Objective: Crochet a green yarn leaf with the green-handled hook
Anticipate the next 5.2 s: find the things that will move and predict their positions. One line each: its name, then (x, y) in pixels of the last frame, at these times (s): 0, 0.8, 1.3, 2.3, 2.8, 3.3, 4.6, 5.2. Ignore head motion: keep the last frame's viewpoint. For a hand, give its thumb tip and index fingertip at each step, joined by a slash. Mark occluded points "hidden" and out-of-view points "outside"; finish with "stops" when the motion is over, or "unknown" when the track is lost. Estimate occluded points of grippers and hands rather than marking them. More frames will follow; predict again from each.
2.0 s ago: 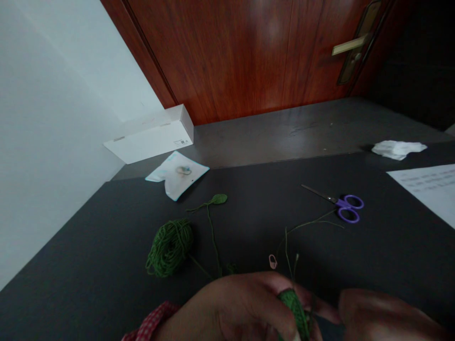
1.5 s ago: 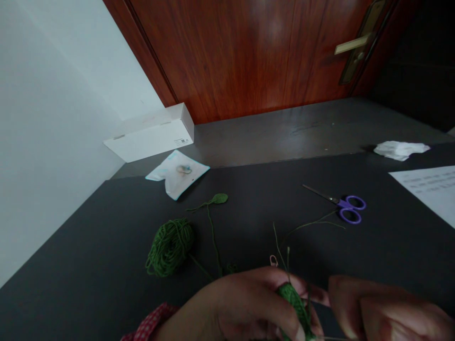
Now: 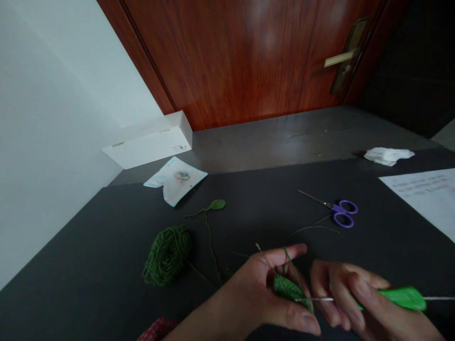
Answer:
green-handled crochet hook: (391, 298) (380, 293) (400, 266) (388, 299) (393, 291) (386, 291) hidden hidden
green crocheted leaf in progress with wire: (292, 292) (301, 292) (365, 320) outside (319, 309) (301, 292) (295, 306) (295, 323)
left hand: outside/(306, 249) outside/(270, 216) (240, 227)/(281, 262) (238, 269)/(279, 317) (307, 291)/(311, 251) (306, 294)/(283, 232) (311, 318)/(303, 250) outside/(326, 288)
right hand: (360, 285)/(360, 340) (316, 289)/(338, 294) (380, 311)/(381, 287) outside/(379, 322) (331, 305)/(355, 301) (364, 268)/(344, 301) unknown

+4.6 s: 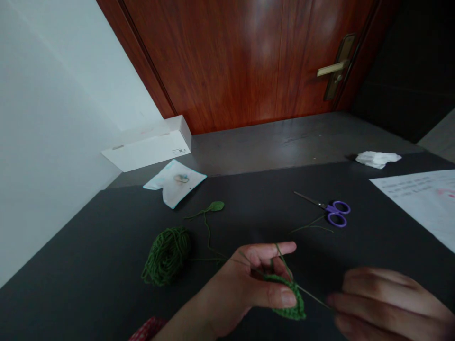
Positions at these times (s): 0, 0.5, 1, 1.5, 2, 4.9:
green-handled crochet hook: hidden hidden (412, 315) (401, 306) (367, 275) (400, 305)
green crocheted leaf in progress with wire: (290, 296) (290, 312) (293, 311) (293, 311) (296, 309) (289, 287)
left hand: (304, 306)/(298, 246) (301, 332)/(319, 281) (300, 340)/(324, 285) outside/(323, 282) (305, 311)/(310, 256) (300, 288)/(294, 240)

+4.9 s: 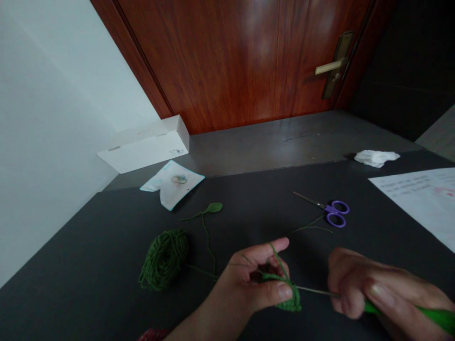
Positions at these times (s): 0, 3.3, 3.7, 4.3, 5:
green-handled crochet hook: (402, 313) (400, 322) (393, 310) (385, 297) (342, 284)
green crocheted leaf in progress with wire: (287, 293) (287, 316) (287, 314) (288, 304) (280, 281)
left hand: (299, 294)/(293, 243) outside outside/(297, 340) outside/(321, 301) (303, 293)/(287, 243)
right hand: (372, 294)/(353, 325) (365, 312)/outside unknown

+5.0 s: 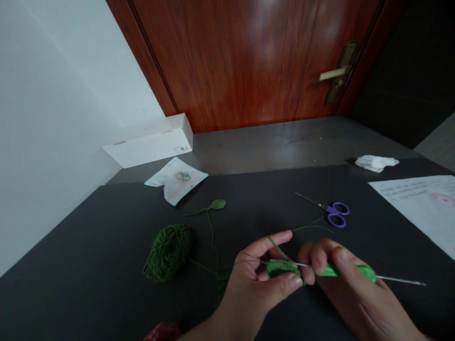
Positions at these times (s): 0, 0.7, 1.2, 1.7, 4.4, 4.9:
green-handled crochet hook: (345, 272) (365, 285) (368, 274) (372, 272) hidden (397, 297)
green crocheted leaf in progress with wire: (285, 271) (293, 277) (287, 277) (283, 276) (290, 308) (290, 306)
left hand: (308, 282)/(291, 236) (305, 287)/(294, 239) (294, 275)/(285, 233) (290, 272)/(282, 230) (303, 333)/(326, 281) (303, 334)/(327, 284)
right hand: (333, 250)/(318, 277) (307, 282)/(329, 289) (350, 251)/(334, 273) (348, 246)/(340, 276) unknown

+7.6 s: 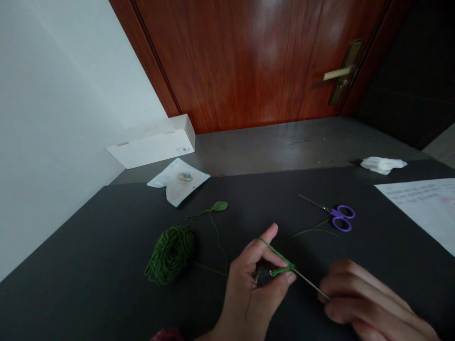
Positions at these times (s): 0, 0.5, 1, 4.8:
green-handled crochet hook: hidden (326, 312) (346, 303) hidden
green crocheted leaf in progress with wire: (283, 271) (290, 274) (300, 289) (298, 318)
left hand: (293, 277)/(288, 265) (304, 279)/(278, 227) (308, 291)/(289, 234) outside/(329, 338)

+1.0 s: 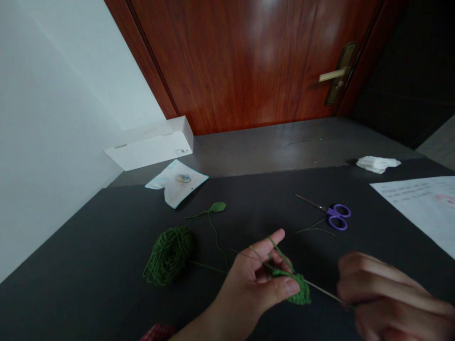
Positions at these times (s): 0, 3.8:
green crocheted leaf in progress with wire: (296, 287) (294, 316)
left hand: (304, 289)/(285, 234) outside/(324, 335)

